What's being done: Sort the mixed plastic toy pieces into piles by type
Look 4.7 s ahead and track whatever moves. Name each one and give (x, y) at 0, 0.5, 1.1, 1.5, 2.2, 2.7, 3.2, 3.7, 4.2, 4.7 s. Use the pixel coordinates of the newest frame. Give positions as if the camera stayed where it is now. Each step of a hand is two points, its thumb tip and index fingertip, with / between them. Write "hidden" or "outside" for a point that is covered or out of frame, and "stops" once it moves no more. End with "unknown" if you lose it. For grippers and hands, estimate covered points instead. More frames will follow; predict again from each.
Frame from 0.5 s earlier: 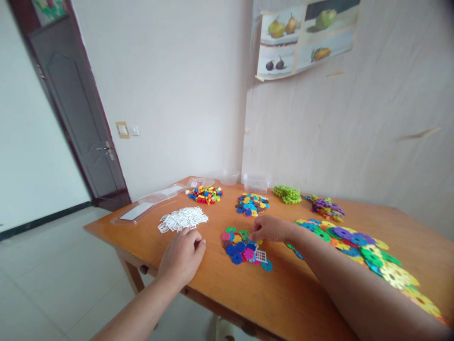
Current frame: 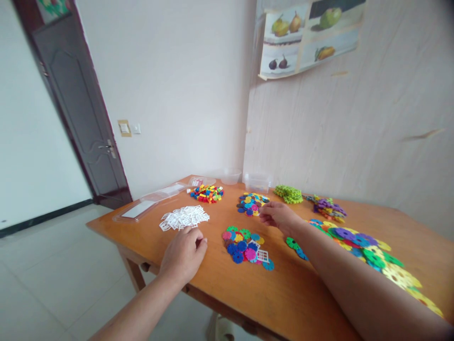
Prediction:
pink gear disc: hidden hidden hidden (242, 247) (254, 214) (254, 215) hidden hidden hidden hidden
coral gear disc: (226, 236) (226, 236) (226, 236) (226, 236) (226, 236) (226, 236) (226, 236) (224, 235) (250, 202) hidden
right hand: (257, 213)/(262, 214) (254, 240)/(258, 235) (254, 212)/(260, 214) (243, 251)/(248, 244) (249, 220)/(256, 225) (244, 240)/(249, 239) (239, 229)/(240, 228) (224, 236)/(228, 232) (245, 206)/(248, 210) (228, 238)/(234, 233)

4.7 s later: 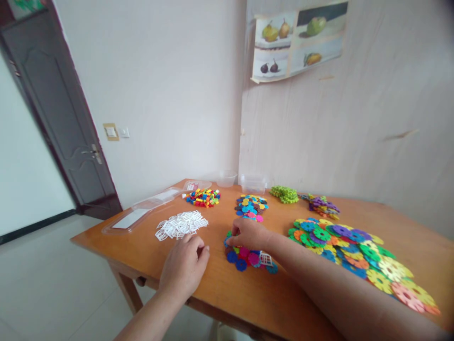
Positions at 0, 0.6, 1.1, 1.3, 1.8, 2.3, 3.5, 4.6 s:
teal snowflake disc: (229, 242) (263, 217) (318, 226) (319, 229) hidden hidden hidden hidden
right hand: (229, 243)/(235, 237) (262, 217)/(263, 217) (319, 220)/(319, 221) (324, 219)/(322, 219) (272, 240)/(267, 235) (269, 238)/(269, 237) (260, 240)/(255, 235) (242, 241)/(246, 237)

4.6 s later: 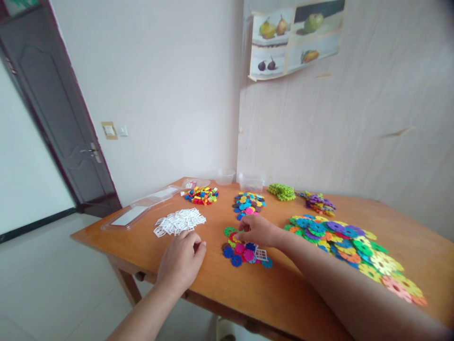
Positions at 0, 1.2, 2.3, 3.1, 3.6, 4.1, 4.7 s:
red snowflake disc: (235, 239) (237, 234) (320, 225) stops
right hand: (238, 238)/(242, 234) (235, 241)/(239, 235) (318, 217)/(320, 220) (258, 235)/(257, 236) (246, 233)/(250, 234) unknown

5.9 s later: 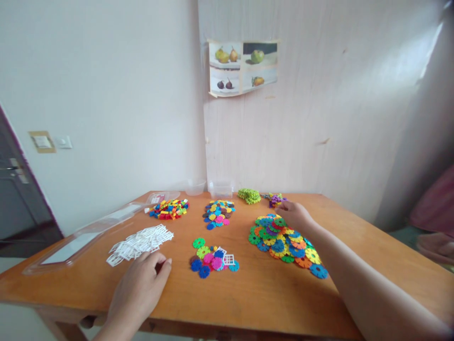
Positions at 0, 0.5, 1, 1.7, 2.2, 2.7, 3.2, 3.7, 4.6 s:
white lattice square: (228, 260) (228, 260) (228, 260) (228, 260) (228, 260) (228, 260) (228, 260) (229, 261) (210, 257)
green snowflake disc: (199, 243) (199, 243) (197, 244) (199, 241) (260, 218) hidden hidden hidden hidden
left hand: (169, 259)/(164, 271) (169, 261)/(164, 271) (170, 260)/(165, 272) (170, 259)/(164, 272) (169, 259)/(164, 271) (169, 259)/(164, 271) (169, 260)/(164, 271) (169, 261)/(164, 272) (186, 258)/(188, 258)
right hand: (277, 212)/(278, 216) (211, 242)/(216, 241) (194, 253)/(201, 241) (200, 240)/(200, 235) (260, 211)/(260, 213) (288, 213)/(289, 216) (258, 227)/(259, 229) (232, 265)/(231, 259) (214, 255)/(216, 255)

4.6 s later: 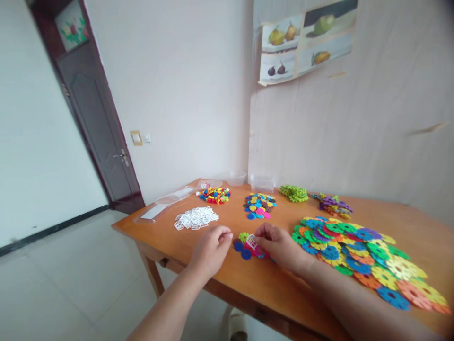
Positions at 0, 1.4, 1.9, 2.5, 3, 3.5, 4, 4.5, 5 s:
teal gear disc: hidden (274, 258) (269, 219) hidden hidden hidden hidden hidden hidden
magenta gear disc: hidden hidden hidden (257, 248) (256, 242) (259, 228) hidden hidden hidden
dark blue gear disc: (259, 242) (259, 242) (259, 242) (259, 242) (259, 242) (259, 242) (259, 242) (260, 237) (263, 217)
right hand: (255, 241)/(257, 241) (278, 264)/(273, 255) (271, 224)/(272, 219) (262, 252)/(261, 247) (261, 250)/(259, 250) (262, 226)/(265, 230) (260, 224)/(263, 224) (260, 244)/(261, 237) (261, 226)/(263, 225)

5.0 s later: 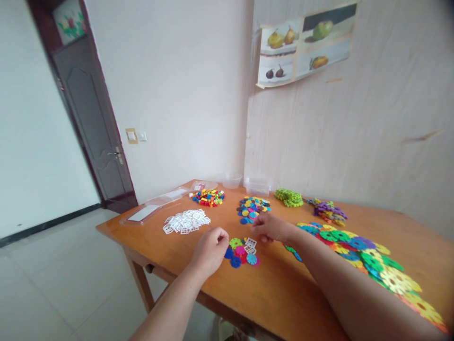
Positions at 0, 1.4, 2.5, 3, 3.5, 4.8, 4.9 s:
white window frame piece: (250, 242) (240, 233) hidden hidden hidden hidden hidden
white window frame piece: (250, 249) (250, 249) (250, 249) (254, 246) (240, 232) hidden hidden
left hand: (227, 239)/(228, 242) (231, 237)/(232, 239) (183, 224)/(185, 228) (208, 225)/(209, 228) (237, 234)/(237, 237) (244, 236)/(239, 236) (246, 239)/(240, 238)
right hand: (253, 231)/(256, 230) (242, 228)/(247, 235) (254, 236)/(254, 235) (256, 251)/(257, 242) (241, 233)/(244, 228) (253, 224)/(254, 228) (253, 224)/(254, 228)

